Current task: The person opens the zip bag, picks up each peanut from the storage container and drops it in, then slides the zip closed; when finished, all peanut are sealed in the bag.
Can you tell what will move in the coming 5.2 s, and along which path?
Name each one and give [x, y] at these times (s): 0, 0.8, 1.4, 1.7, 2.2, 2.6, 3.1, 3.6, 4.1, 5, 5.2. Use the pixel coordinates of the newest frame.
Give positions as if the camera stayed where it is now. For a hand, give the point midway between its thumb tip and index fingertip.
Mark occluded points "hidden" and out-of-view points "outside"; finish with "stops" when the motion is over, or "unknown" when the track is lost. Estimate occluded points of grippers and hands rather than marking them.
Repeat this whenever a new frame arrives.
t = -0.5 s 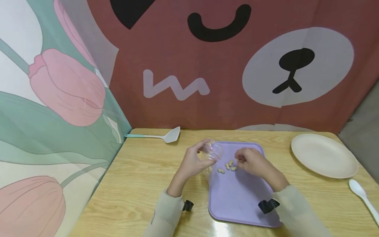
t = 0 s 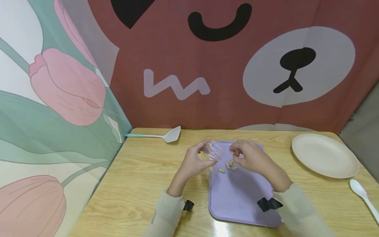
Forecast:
peanut in shell: [235, 153] [225, 147] [217, 149] [215, 151] hidden hidden hidden hidden hidden hidden hidden
right hand: [235, 155] [226, 148] [217, 151] [216, 152] [221, 151] [228, 149] [237, 150] [240, 157] [238, 164] [234, 169] [234, 169]

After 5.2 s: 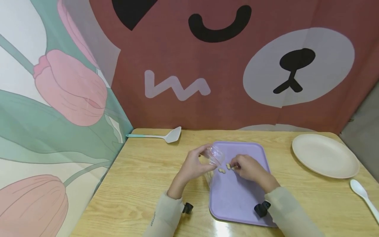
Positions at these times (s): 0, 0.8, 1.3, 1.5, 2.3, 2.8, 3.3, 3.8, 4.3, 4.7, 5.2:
peanut in shell: [234, 168] [236, 164] [238, 159] [238, 157] [235, 149] [231, 144] [222, 145] [215, 148] hidden hidden hidden
right hand: [235, 169] [238, 165] [239, 160] [239, 158] [236, 151] [232, 146] [222, 148] [216, 151] [218, 148] [234, 141] [242, 146]

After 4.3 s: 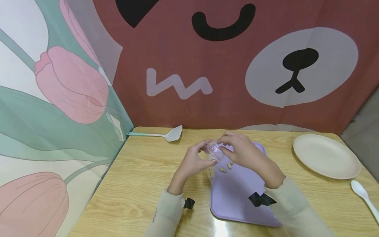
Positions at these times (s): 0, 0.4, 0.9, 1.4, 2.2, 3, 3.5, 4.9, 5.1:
peanut in shell: hidden [244, 159] [244, 159] [244, 159] [244, 159] [245, 159] [245, 158] [233, 147] [231, 146]
right hand: [221, 147] [236, 141] [244, 145] [246, 153] [243, 159] [246, 161] [247, 160] [234, 149] [231, 147]

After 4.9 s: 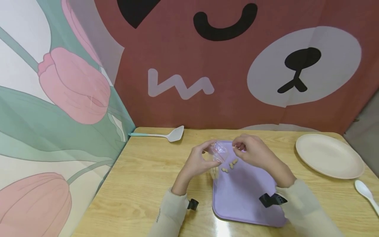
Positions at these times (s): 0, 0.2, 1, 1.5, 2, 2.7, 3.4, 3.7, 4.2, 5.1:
clear plastic zip bag: [217, 159] [218, 159] [216, 159] [215, 159] [211, 154] stops
peanut in shell: [235, 147] [233, 146] [219, 146] [216, 148] [216, 152] [216, 159] stops
peanut in shell: [235, 162] [235, 162] [235, 162] [235, 162] [235, 162] [235, 162] [234, 161] [233, 161] [234, 159] [232, 150]
left hand: [221, 152] [221, 152] [221, 151] [221, 151] [214, 145] stops
right hand: [236, 149] [233, 147] [219, 148] [218, 149] [232, 141] [238, 163] [234, 164] [234, 164] [235, 162] [233, 153]

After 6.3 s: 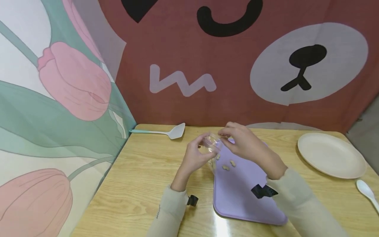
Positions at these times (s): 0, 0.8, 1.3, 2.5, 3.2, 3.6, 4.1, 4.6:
peanut in shell: [221, 137] [212, 140] [213, 140] hidden hidden hidden hidden hidden
right hand: [221, 139] [214, 141] [215, 140] [236, 150] [232, 162] [233, 163] [233, 163] [234, 158]

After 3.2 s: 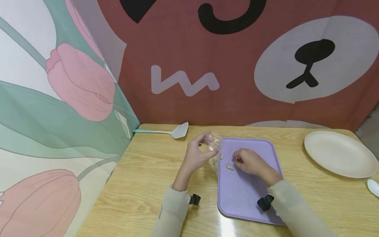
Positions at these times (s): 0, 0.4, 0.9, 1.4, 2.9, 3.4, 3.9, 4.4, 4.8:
peanut in shell: [236, 162] [237, 162] [236, 161] [237, 156] [229, 140] [218, 138] [212, 139] [213, 141] hidden
right hand: [236, 162] [237, 163] [237, 163] [238, 158] [229, 140] [220, 139] [214, 141] [214, 141] [218, 140]

